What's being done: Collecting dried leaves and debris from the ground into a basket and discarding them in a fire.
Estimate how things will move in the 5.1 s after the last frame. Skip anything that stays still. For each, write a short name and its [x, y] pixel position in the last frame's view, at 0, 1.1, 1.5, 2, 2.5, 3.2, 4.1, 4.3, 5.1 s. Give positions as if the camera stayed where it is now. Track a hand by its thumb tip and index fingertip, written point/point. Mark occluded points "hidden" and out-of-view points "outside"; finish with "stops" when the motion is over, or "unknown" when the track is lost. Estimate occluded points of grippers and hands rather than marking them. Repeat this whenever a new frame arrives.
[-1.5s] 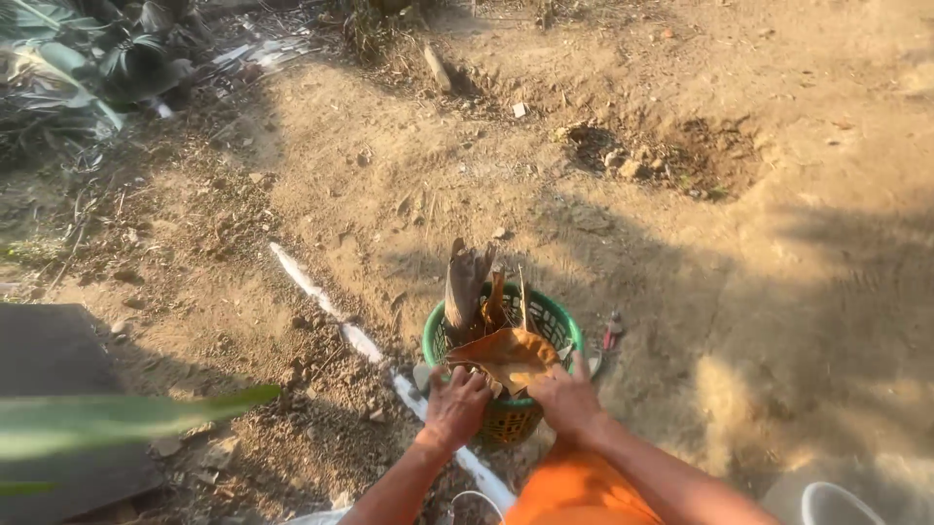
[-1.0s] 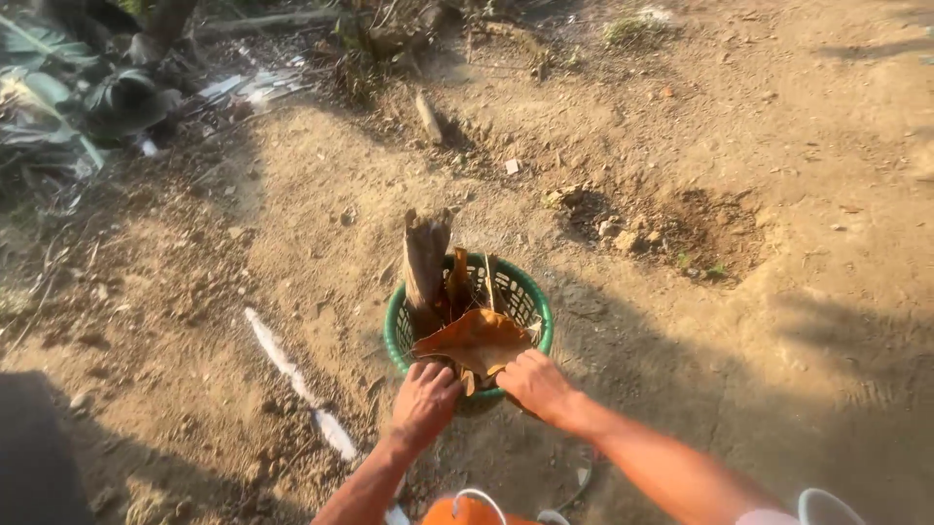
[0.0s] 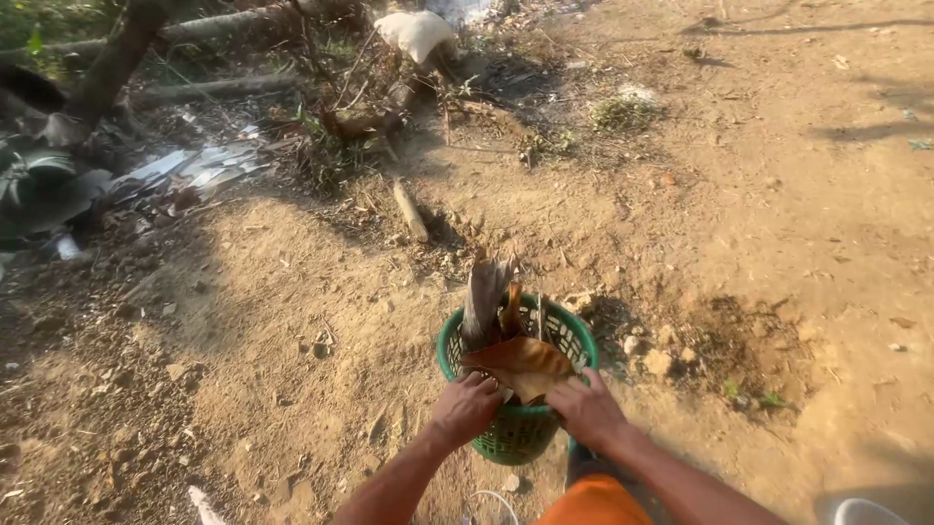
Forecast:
green plastic basket: [517, 370] [536, 159] [507, 123] [521, 100] [597, 31] [596, 2] outside outside outside
bunch of dried leaves and bark pieces: [511, 347] [536, 142] [504, 109] [519, 85] [594, 24] outside outside outside outside
left hand: [494, 414]/[501, 398] [520, 177]/[524, 174] [492, 136]/[495, 134] [514, 108]/[514, 106] [585, 47]/[588, 47] [586, 10]/[588, 10] outside outside outside
right hand: [556, 405]/[554, 405] [571, 189]/[562, 188] [537, 150]/[531, 147] [549, 119]/[542, 118] [614, 51]/[614, 49] [609, 13]/[611, 10] outside outside outside

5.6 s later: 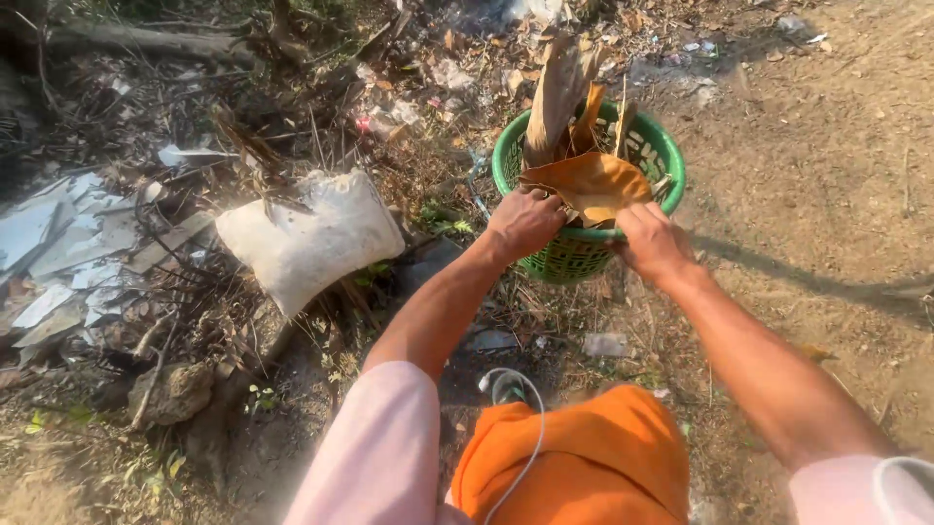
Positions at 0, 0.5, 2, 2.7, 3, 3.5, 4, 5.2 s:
green plastic basket: [587, 187] [544, 50] outside outside outside outside outside outside
bunch of dried leaves and bark pieces: [581, 157] [536, 23] outside outside outside outside outside hidden
left hand: [555, 226]/[559, 224] [522, 80]/[523, 77] outside outside outside outside outside outside
right hand: [611, 246]/[624, 229] [572, 87]/[585, 69] outside outside outside outside outside outside

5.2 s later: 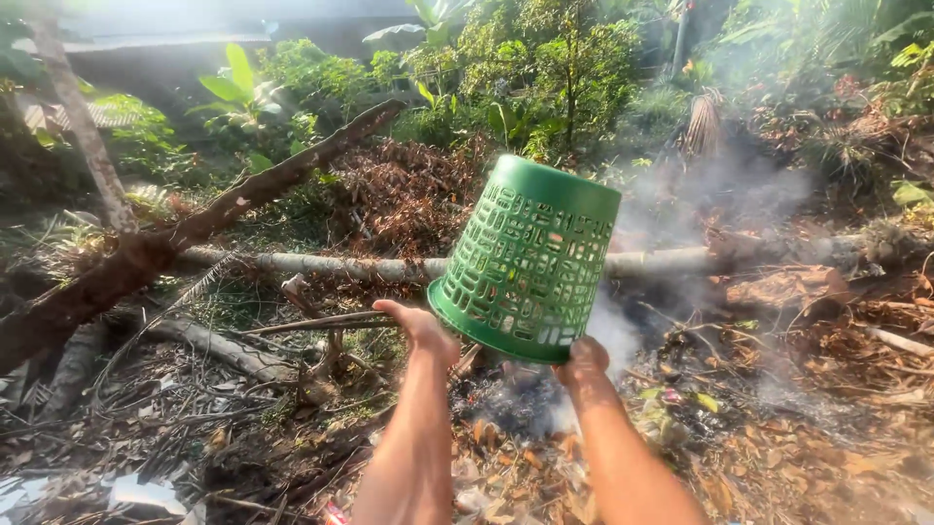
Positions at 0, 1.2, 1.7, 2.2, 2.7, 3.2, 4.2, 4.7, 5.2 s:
green plastic basket: [525, 260] [551, 504] outside hidden hidden hidden hidden hidden hidden
left hand: [368, 307]/[415, 306] outside outside unknown
right hand: [608, 330]/[607, 337] outside outside unknown

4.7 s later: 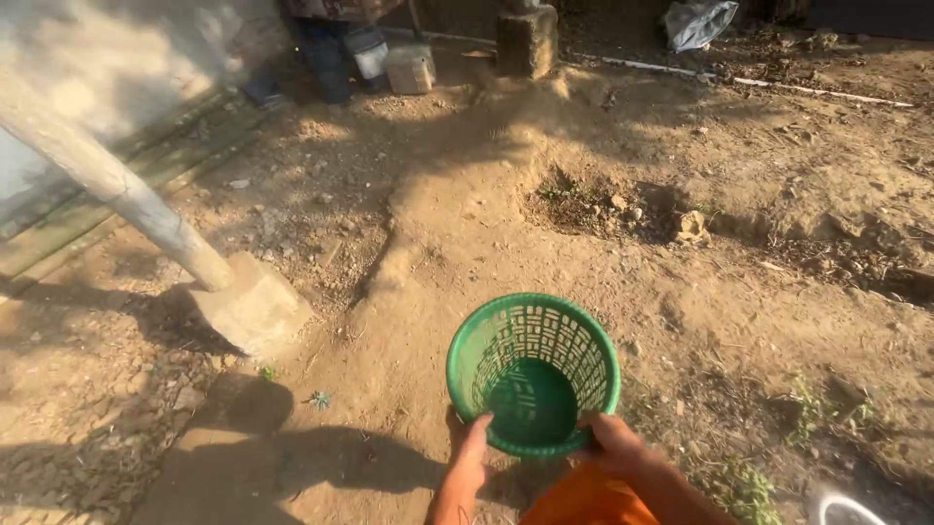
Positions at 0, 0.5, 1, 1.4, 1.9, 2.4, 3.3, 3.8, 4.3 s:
green plastic basket: [533, 375] [543, 253] [544, 158] [550, 101] [528, 43] [524, 11] outside outside outside
left hand: [486, 415]/[458, 407] [484, 259]/[472, 254] [499, 161]/[491, 159] [509, 96]/[505, 95] [485, 32]/[489, 45] outside/[502, 0] outside outside outside
right hand: [580, 418]/[576, 423] [595, 252]/[596, 255] [590, 149]/[608, 129] [598, 87]/[594, 103] [567, 23]/[565, 33] [565, 5]/[559, 15] outside outside outside

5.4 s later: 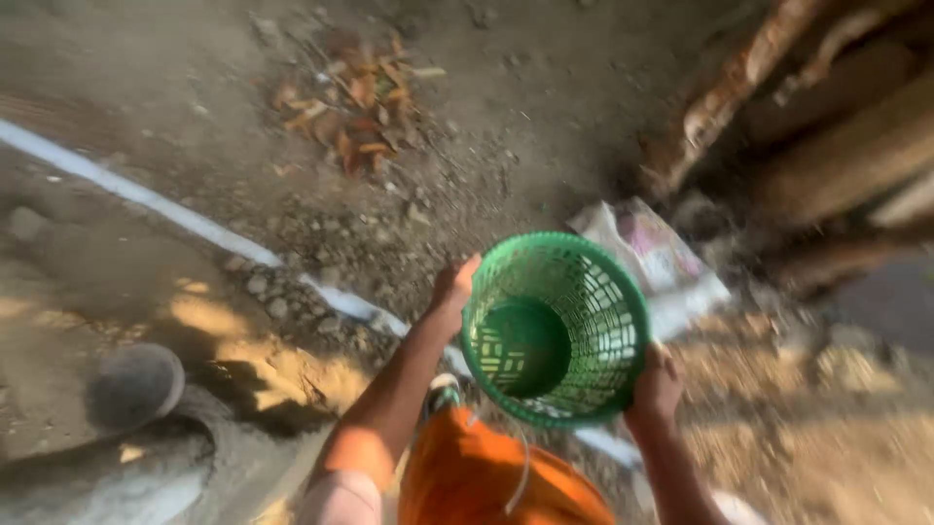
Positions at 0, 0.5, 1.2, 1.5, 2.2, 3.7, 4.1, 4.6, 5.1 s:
green plastic basket: [555, 330] [518, 210] [447, 186] [354, 183] [286, 69] outside outside [363, 74] [422, 94]
left hand: [478, 255]/[477, 262] [425, 179]/[430, 185] [350, 198]/[351, 191] [246, 175]/[262, 181] [186, 61]/[197, 67] outside outside [344, 55]/[347, 65] [408, 76]/[413, 89]
right hand: [656, 343]/[645, 347] [597, 177]/[591, 186] [507, 125]/[503, 132] [417, 138]/[420, 146] [337, 32]/[341, 43] outside [323, 14]/[327, 23] [389, 112]/[393, 119] [447, 152]/[451, 156]

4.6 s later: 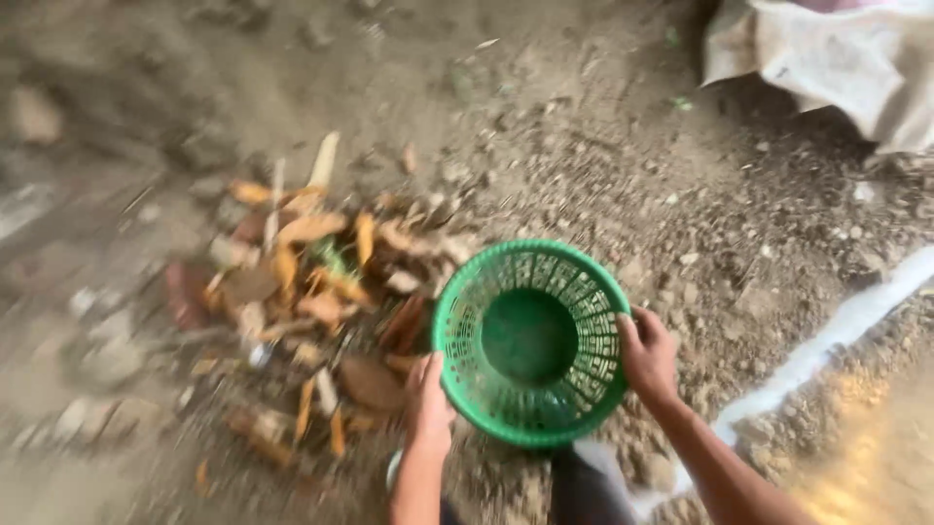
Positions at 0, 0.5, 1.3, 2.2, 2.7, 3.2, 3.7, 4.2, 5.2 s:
green plastic basket: [531, 343] [578, 235] [496, 240] stops
handful of dried leaves, twigs and green stems: [382, 270] [382, 270] [382, 270] [382, 270] [399, 246] [396, 262] [400, 259] [399, 234] [612, 140]
left hand: [436, 358]/[444, 356] [508, 241]/[511, 241] [482, 246]/[487, 230] [386, 331]/[371, 363] [383, 303]/[401, 334] [382, 279]/[403, 303] [393, 256]/[411, 279] [404, 243]/[412, 232] [623, 164]/[603, 145]
right hand: [624, 321]/[622, 316] [667, 236]/[665, 231] [694, 253]/[678, 247] [387, 225]/[394, 200] [367, 239]/[376, 214] [388, 271]/[393, 245] [407, 279]/[407, 253] [414, 254]/[416, 223] [630, 166]/[623, 169]

